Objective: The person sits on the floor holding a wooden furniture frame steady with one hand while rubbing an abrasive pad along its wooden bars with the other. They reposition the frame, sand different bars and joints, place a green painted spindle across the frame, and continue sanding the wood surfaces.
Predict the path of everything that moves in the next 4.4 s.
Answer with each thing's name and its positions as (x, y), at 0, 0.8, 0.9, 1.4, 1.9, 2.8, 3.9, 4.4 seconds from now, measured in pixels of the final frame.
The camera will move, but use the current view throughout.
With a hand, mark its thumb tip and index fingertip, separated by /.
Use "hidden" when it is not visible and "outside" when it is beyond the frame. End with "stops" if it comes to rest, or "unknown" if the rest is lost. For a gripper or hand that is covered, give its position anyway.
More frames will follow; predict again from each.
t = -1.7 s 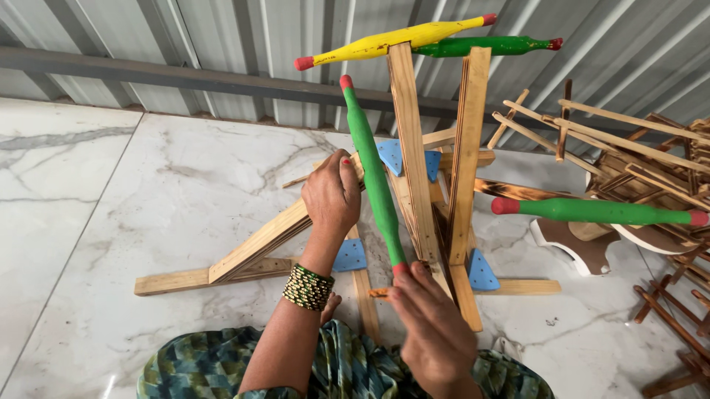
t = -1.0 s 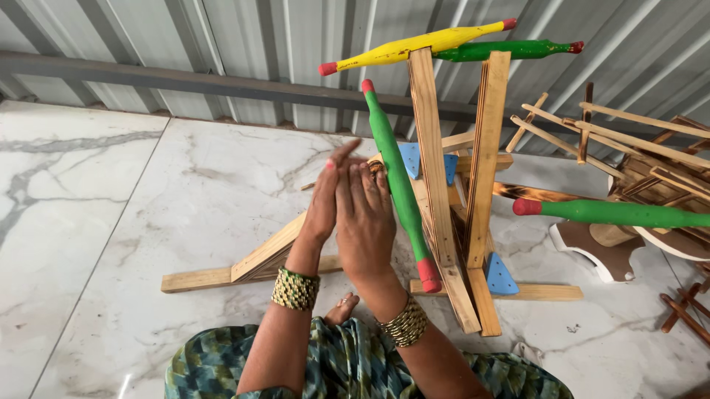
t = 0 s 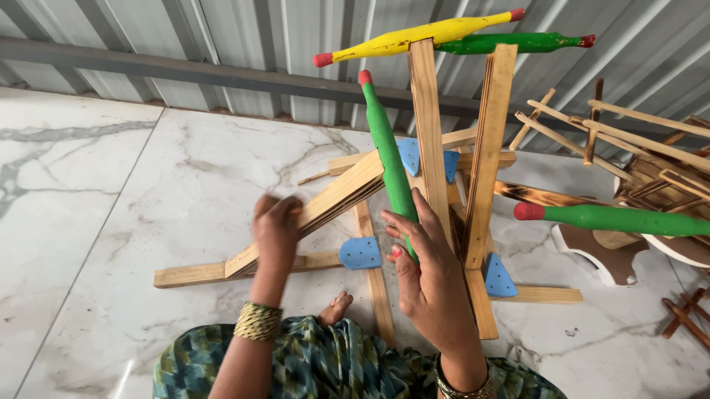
small orange-brown rubbing pad: (295, 208) (281, 224) (294, 210) (311, 199) (289, 209) hidden (381, 89) (362, 75)
left hand: (295, 205)/(299, 195) (281, 223)/(288, 207) (289, 221)/(297, 198) (303, 212)/(309, 196) (290, 221)/(291, 210) (257, 262)/(263, 256) (369, 85)/(376, 80) (361, 61)/(369, 72)
right hand: (398, 248)/(388, 215) (396, 250)/(382, 223) (396, 250)/(385, 221) (394, 250)/(382, 222) (394, 252)/(381, 223) (396, 257)/(377, 227) (409, 261)/(377, 233) (411, 265)/(378, 235)

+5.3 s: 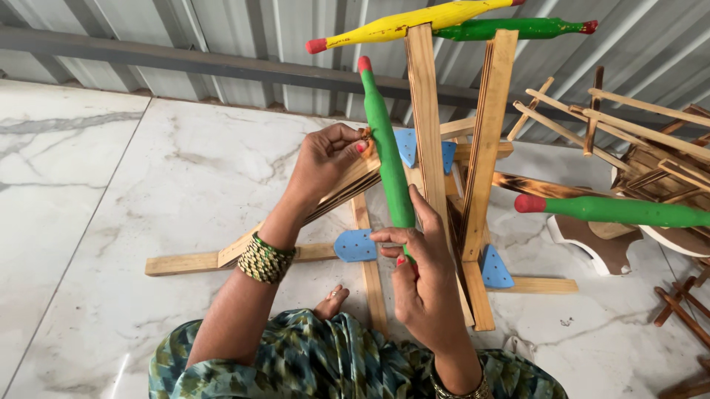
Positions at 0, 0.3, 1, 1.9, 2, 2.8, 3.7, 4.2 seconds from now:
wooden walker frame with green handle: (362, 172) (357, 169) (353, 171) (349, 174) (347, 175) (353, 170) (347, 175) (368, 160)
small orange-brown rubbing pad: (365, 141) (341, 161) (320, 184) (312, 215) (284, 221) (330, 178) (436, 211) (405, 245)
left hand: (363, 144)/(365, 139) (338, 161)/(340, 158) (313, 182)/(320, 172) (308, 219)/(314, 212) (283, 229)/(289, 226) (325, 197)/(335, 171) (388, 247)/(386, 208) (382, 171)/(352, 136)
right hand: (405, 257)/(380, 229) (407, 260)/(379, 231) (406, 258)/(383, 220) (406, 255)/(380, 232) (405, 255)/(378, 232) (405, 256)/(378, 234) (441, 235)/(432, 207) (427, 248)/(412, 236)

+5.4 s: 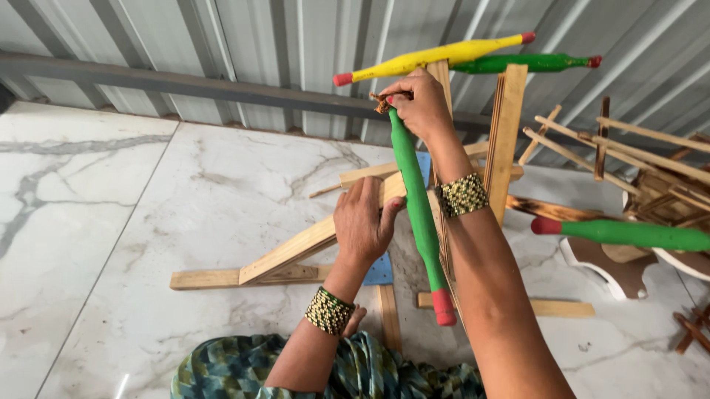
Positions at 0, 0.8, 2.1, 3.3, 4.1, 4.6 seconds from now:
small orange-brown rubbing pad: (383, 103) (429, 267) hidden (461, 288) (443, 302) (417, 207)
left hand: (405, 195)/(381, 189) (398, 196)/(380, 190) (370, 199)/(368, 208) (363, 198)/(366, 204) (363, 199)/(364, 203) (364, 199)/(361, 209)
right hand: (388, 95)/(378, 88) (448, 274)/(439, 269) (347, 245)/(346, 244) (461, 297)/(454, 283) (455, 318)/(447, 306) (432, 216)/(424, 213)

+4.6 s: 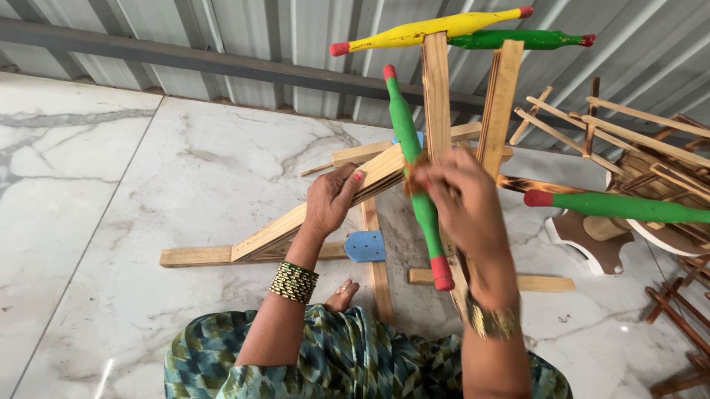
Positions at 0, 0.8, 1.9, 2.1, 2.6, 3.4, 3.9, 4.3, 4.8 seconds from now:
small orange-brown rubbing pad: (415, 176) (384, 93) (376, 79) (376, 77) (390, 103) (389, 195) (335, 209) (368, 188) (352, 215)
left hand: (360, 172)/(357, 182) (363, 169)/(355, 183) (362, 173)/(357, 185) (363, 174)/(356, 188) (361, 176)/(353, 189) (354, 174)/(351, 186) (341, 163)/(357, 178) (345, 173)/(353, 179) (355, 180)/(351, 188)
right hand: (430, 186)/(422, 182) (394, 87)/(392, 84) (378, 62)/(372, 60) (369, 47)/(367, 69) (417, 94)/(391, 91) (382, 200)/(387, 194) (335, 216)/(337, 213) (362, 205)/(365, 199) (349, 221)/(351, 219)

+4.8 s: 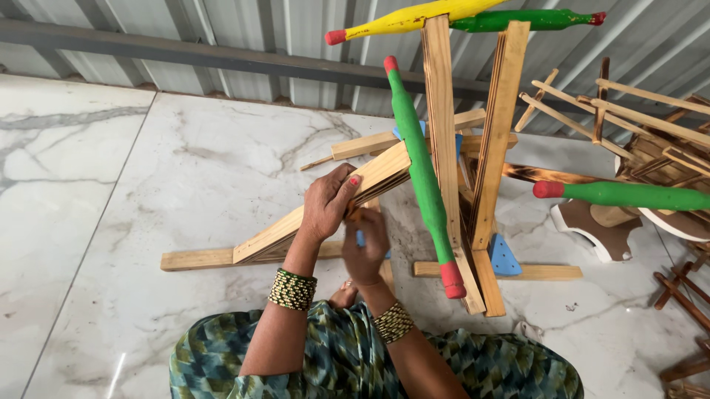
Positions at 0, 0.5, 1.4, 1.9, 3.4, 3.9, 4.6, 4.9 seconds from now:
wooden walker frame with green handle: (384, 168) (383, 165) (385, 166) (386, 164) (387, 167) (383, 164) (381, 170) (406, 181)
small orange-brown rubbing pad: (355, 212) (360, 201) (438, 216) (388, 83) (382, 65) (419, 194) (383, 215) (421, 193)
left hand: (357, 176)/(353, 183) (353, 171)/(355, 183) (362, 174)/(359, 176) (366, 170)/(361, 171) (369, 171)/(359, 177) (365, 171)/(356, 180) (301, 201)/(303, 211) (330, 205)/(326, 217)
right hand: (352, 217)/(354, 215) (351, 210)/(353, 210) (456, 222)/(449, 211) (402, 80)/(398, 73) (385, 30)/(369, 53) (431, 216)/(408, 185) (400, 218)/(401, 207) (430, 189)/(438, 181)

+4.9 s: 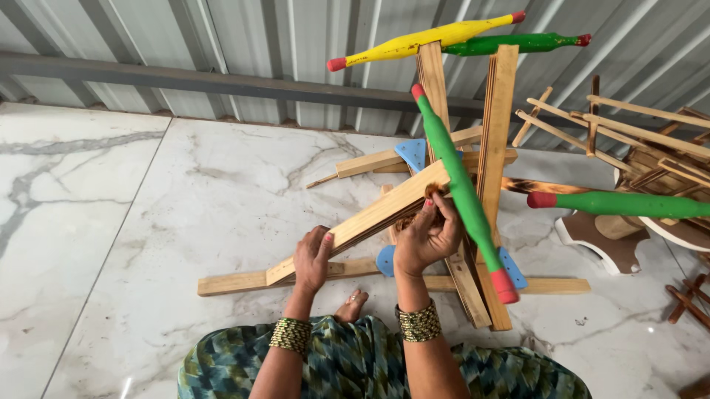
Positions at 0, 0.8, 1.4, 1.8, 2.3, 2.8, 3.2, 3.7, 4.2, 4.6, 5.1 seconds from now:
wooden walker frame with green handle: (405, 197) (413, 190) (441, 191) (423, 194) (429, 188) (421, 194) stops
small orange-brown rubbing pad: (419, 208) (377, 205) (446, 163) (327, 246) (411, 162) (374, 219) (367, 226) (360, 233) (352, 240) (385, 198) (333, 236)
left hand: (331, 221)/(328, 233) (373, 241)/(385, 222) (425, 180)/(432, 156) (324, 225)/(328, 232) (397, 222)/(400, 180) (366, 229)/(373, 220) (367, 207)/(374, 193) (375, 192)/(379, 179) (339, 244)/(352, 215) (381, 203)/(385, 188) (328, 242)/(334, 225)
right hand: (427, 204)/(435, 196) (397, 239)/(398, 218) (480, 239)/(487, 187) (466, 239)/(466, 197) (469, 238)/(463, 199) stops

